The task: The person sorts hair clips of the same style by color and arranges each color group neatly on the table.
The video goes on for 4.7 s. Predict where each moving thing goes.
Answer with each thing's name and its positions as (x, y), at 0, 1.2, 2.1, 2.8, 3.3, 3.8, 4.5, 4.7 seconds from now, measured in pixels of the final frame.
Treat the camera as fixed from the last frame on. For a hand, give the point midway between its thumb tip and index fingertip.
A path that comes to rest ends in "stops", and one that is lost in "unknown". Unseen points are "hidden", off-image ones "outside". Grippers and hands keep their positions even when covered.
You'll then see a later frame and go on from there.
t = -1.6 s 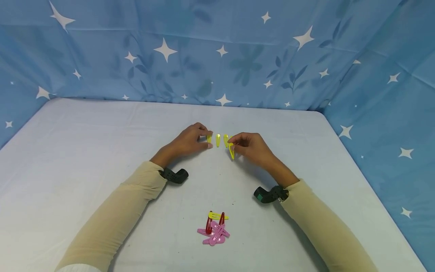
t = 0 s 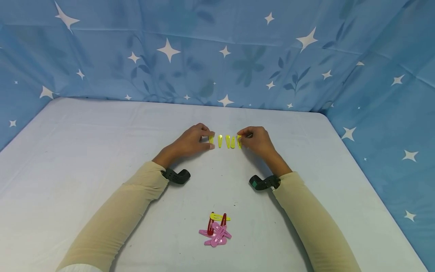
right hand: (243, 138) (245, 139) (233, 154) (227, 176) (219, 195) (217, 210) (216, 218) (218, 220)

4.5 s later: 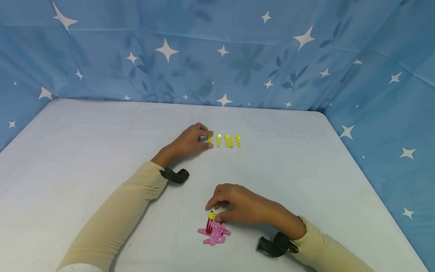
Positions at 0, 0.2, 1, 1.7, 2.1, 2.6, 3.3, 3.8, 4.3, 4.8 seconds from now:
yellow hair clip: (214, 216) (214, 216) (215, 201) (224, 185) (230, 169) (237, 157) (243, 148) (245, 142) stops
right hand: (214, 216) (216, 218) (217, 204) (225, 182) (232, 167) (240, 154) (247, 145) (249, 139) stops

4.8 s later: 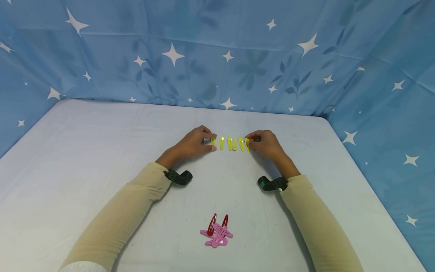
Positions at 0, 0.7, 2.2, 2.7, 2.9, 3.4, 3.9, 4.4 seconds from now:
left hand: (219, 142) (219, 142) (224, 149) (221, 183) (218, 196) (210, 219) (207, 233) (207, 231)
right hand: (251, 141) (251, 140) (243, 154) (232, 181) (226, 196) (221, 216) (220, 227) (219, 229)

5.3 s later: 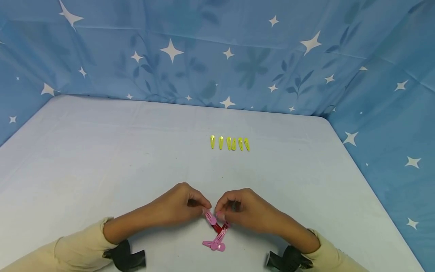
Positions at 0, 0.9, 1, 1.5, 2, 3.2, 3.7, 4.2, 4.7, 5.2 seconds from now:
pink hair clip: (209, 217) (213, 199) (214, 196) (212, 185) (209, 182) (204, 173) (207, 169) (210, 163) stops
pink hair clip: (222, 217) (224, 211) (226, 209) (230, 196) (231, 193) (229, 178) (228, 168) (226, 164) (221, 160) (221, 160)
left hand: (210, 213) (216, 194) (216, 191) (213, 184) (213, 180) (213, 164) (215, 164) (214, 160) (215, 155) (214, 155)
right hand: (220, 218) (222, 211) (224, 206) (229, 193) (229, 189) (229, 174) (229, 164) (228, 160) (225, 156) (224, 156)

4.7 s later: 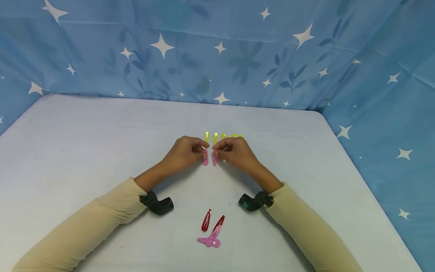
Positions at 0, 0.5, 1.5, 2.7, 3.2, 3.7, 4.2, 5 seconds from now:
left hand: (209, 152) (208, 152) (210, 159) stops
right hand: (219, 153) (218, 153) (218, 153) (220, 153) (214, 169) (214, 186) (211, 213) (212, 236)

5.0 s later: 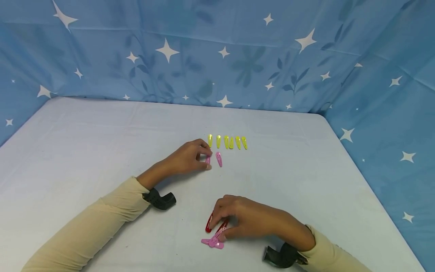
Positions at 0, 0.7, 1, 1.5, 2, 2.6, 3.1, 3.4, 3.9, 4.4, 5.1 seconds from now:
pink hair clip: (216, 239) (215, 234) (214, 233) (218, 222) (218, 206) (222, 200) (226, 183) (226, 177) (228, 166) (228, 161) (228, 160)
right hand: (216, 237) (218, 235) (219, 232) (219, 227) (219, 207) (222, 197) (227, 180) (227, 174) (230, 162) (231, 157) (231, 156)

